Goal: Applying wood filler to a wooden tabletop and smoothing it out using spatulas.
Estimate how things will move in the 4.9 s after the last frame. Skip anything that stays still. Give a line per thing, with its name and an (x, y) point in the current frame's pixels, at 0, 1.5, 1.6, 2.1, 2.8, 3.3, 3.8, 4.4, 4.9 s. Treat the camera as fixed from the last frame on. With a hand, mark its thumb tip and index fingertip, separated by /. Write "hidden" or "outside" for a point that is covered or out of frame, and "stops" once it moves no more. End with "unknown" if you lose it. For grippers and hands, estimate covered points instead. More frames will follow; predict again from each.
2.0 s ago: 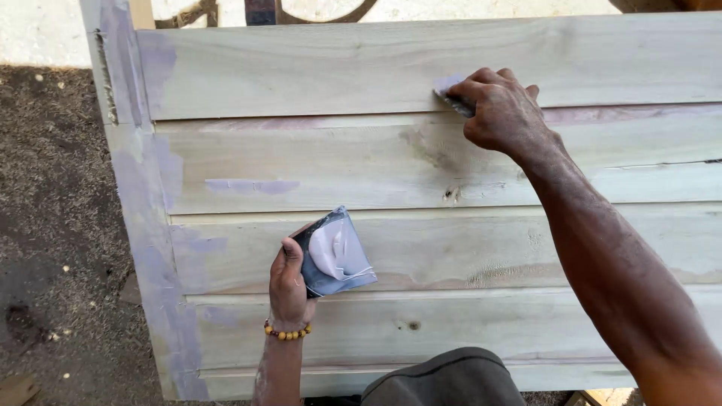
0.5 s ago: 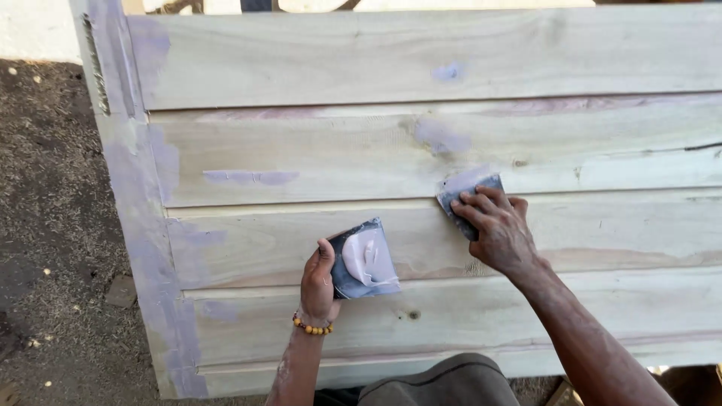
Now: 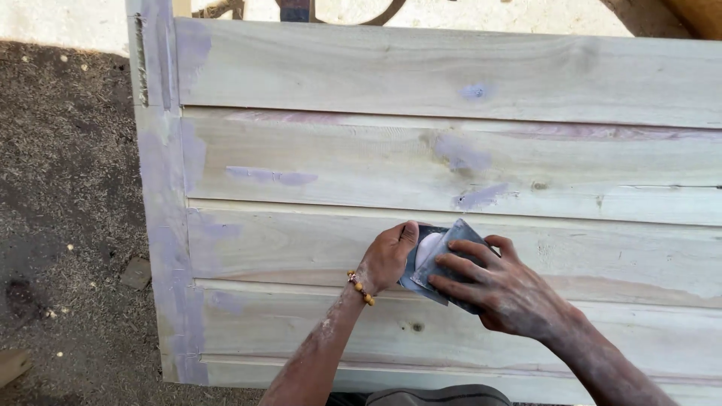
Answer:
metal scraper blade with a blob of lilac filler: (422, 253) (372, 245) (371, 242) (362, 252) (364, 263) (376, 270) (371, 279) (370, 293) (376, 293)
blue-grey metal putty scraper: (453, 262) (522, 218) (520, 217) (590, 213) (562, 266) (579, 248) (496, 274) (495, 303) (493, 296)
left hand: (405, 218)/(417, 239) (334, 220)/(357, 226) (332, 228)/(351, 237) (325, 232)/(350, 237) (327, 238)/(353, 237) (337, 250)/(364, 252) (332, 264)/(358, 263) (328, 276)/(352, 275) (337, 277)/(363, 275)
right hand: (467, 294)/(434, 274) (522, 254)/(500, 220) (527, 256)/(504, 222) (595, 253)/(577, 211) (565, 292)/(547, 255) (568, 274)/(563, 246) (497, 319)/(482, 278) (500, 329)/(478, 290) (497, 335)/(478, 298)

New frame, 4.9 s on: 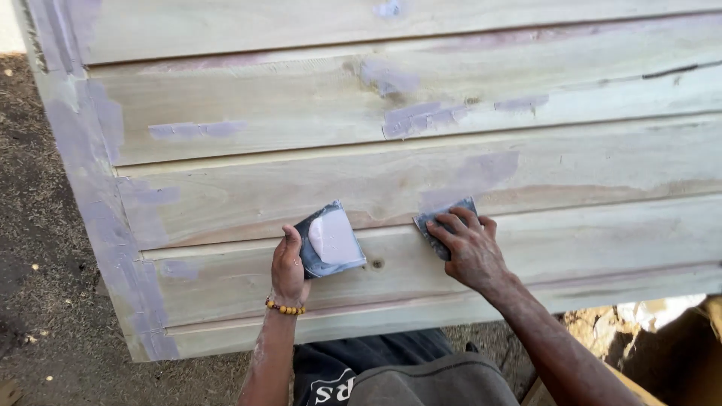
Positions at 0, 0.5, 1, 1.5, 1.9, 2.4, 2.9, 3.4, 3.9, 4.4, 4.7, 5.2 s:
metal scraper blade with a blob of lilac filler: (329, 241) (332, 254) (388, 277) (339, 316) (218, 365) (230, 359) (233, 360) (243, 354) (234, 379) (242, 387) outside outside
blue-grey metal putty scraper: (447, 226) (491, 223) (421, 297) (398, 324) (387, 276) (366, 296) (369, 273) (363, 273) (244, 304) outside (327, 401) outside
left hand: (285, 230)/(314, 226) (287, 230)/(317, 224) (348, 258)/(376, 251) (302, 294)/(329, 289) (180, 368)/(212, 342) (190, 370)/(219, 341) (193, 366)/(226, 342) (199, 363)/(229, 341) (190, 384)/(221, 358) (200, 396)/(234, 365) outside/(245, 390) outside
right hand: (456, 263)/(433, 230) (498, 248)/(474, 216) (439, 317)/(407, 294) (417, 352)/(378, 326) (390, 311)/(375, 276) (382, 311)/(365, 282) (382, 298)/(368, 269) (379, 298)/(364, 270) (264, 324)/(244, 294) outside outside outside

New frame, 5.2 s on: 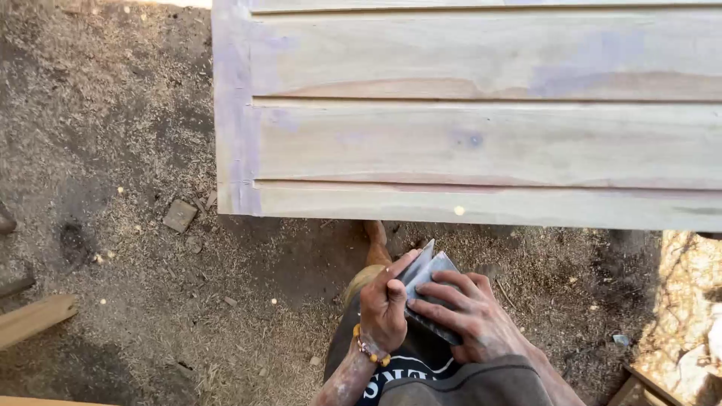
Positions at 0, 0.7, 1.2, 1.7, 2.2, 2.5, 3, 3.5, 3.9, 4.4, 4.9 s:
metal scraper blade with a blob of lilac filler: (414, 268) (529, 310) (595, 233) (610, 134) (638, 114) (645, 80) (608, 59) (604, 46) outside outside outside
blue-grey metal putty scraper: (439, 297) (594, 308) (644, 281) outside outside outside outside outside outside outside outside
left hand: (399, 274)/(409, 251) (486, 270)/(518, 264) (582, 178)/(594, 193) (576, 98)/(601, 112) (597, 84)/(617, 90) (607, 47)/(624, 55) (567, 26)/(588, 39) (556, 22)/(582, 32) outside outside outside
right hand: (449, 333)/(415, 295) (588, 342)/(581, 314) (651, 322)/(615, 274) outside outside outside outside outside outside outside outside

